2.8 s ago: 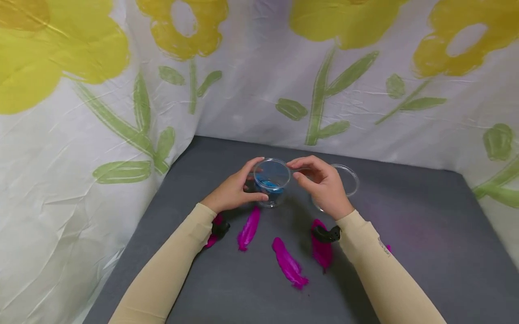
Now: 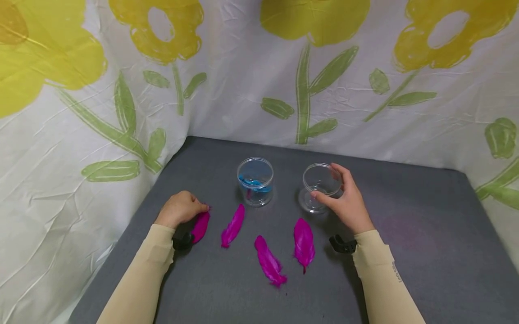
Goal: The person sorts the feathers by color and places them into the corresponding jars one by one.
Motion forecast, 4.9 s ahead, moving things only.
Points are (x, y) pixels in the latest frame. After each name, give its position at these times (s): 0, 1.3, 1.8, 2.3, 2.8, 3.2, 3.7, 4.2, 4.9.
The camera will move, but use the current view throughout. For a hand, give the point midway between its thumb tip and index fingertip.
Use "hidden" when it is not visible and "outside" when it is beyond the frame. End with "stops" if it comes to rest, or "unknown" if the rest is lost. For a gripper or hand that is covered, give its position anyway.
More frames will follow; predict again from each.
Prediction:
slim magenta feather: (200, 226) (264, 177) (305, 171) (315, 177) (314, 188) (314, 195) stops
left hand: (200, 211) (254, 158) (294, 152) (306, 158) (308, 169) (304, 171) (271, 169) (220, 186) (216, 237)

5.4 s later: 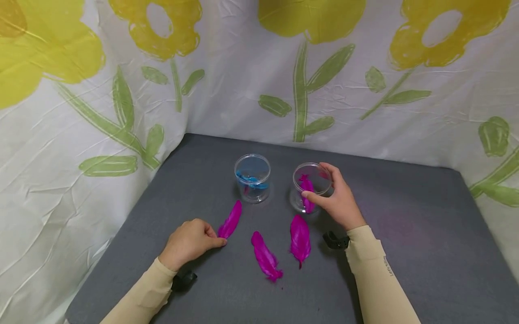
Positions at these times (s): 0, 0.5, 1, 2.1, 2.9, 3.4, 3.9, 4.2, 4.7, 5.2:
narrow magenta feather: (231, 221) (231, 218) (233, 215) (274, 183) (313, 174) (317, 180) (309, 186) stops
left hand: (216, 244) (211, 237) (211, 225) (244, 184) (287, 168) (303, 172) (304, 174) (296, 176) (279, 194) (271, 238)

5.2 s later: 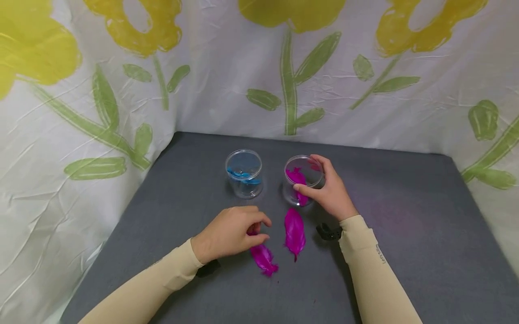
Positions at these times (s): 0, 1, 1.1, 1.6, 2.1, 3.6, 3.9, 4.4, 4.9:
ragged magenta feather: (262, 257) (262, 257) (262, 257) (266, 264) (263, 253) (263, 250) (264, 248) (270, 261) (270, 242)
left hand: (264, 233) (270, 272) (269, 273) (269, 273) (267, 273) (265, 265) (265, 265) (266, 263) (273, 249)

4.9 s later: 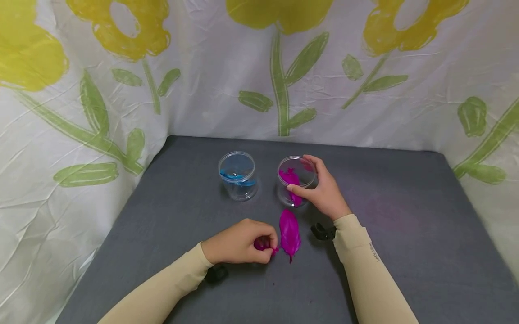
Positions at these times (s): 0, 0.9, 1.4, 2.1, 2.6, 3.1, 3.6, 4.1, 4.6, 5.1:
ragged magenta feather: (263, 244) (284, 192) (294, 164) (295, 173) (294, 174) (299, 179) stops
left hand: (266, 251) (277, 174) (285, 148) (289, 161) (289, 162) (291, 166) (286, 180) (284, 221) (289, 254) (293, 257)

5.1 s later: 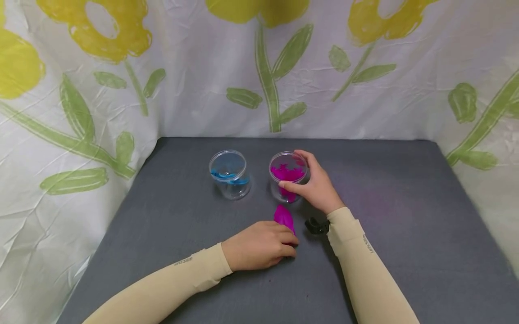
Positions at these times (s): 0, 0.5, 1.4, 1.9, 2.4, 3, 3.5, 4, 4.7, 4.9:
broad magenta feather: (285, 223) (284, 222) (284, 224) (287, 219) (282, 196) (281, 161) (285, 161) (289, 164) (290, 170) (287, 182)
left hand: (286, 254) (286, 254) (287, 255) (290, 242) (276, 191) (263, 142) (269, 141) (275, 143) (277, 149) (274, 148)

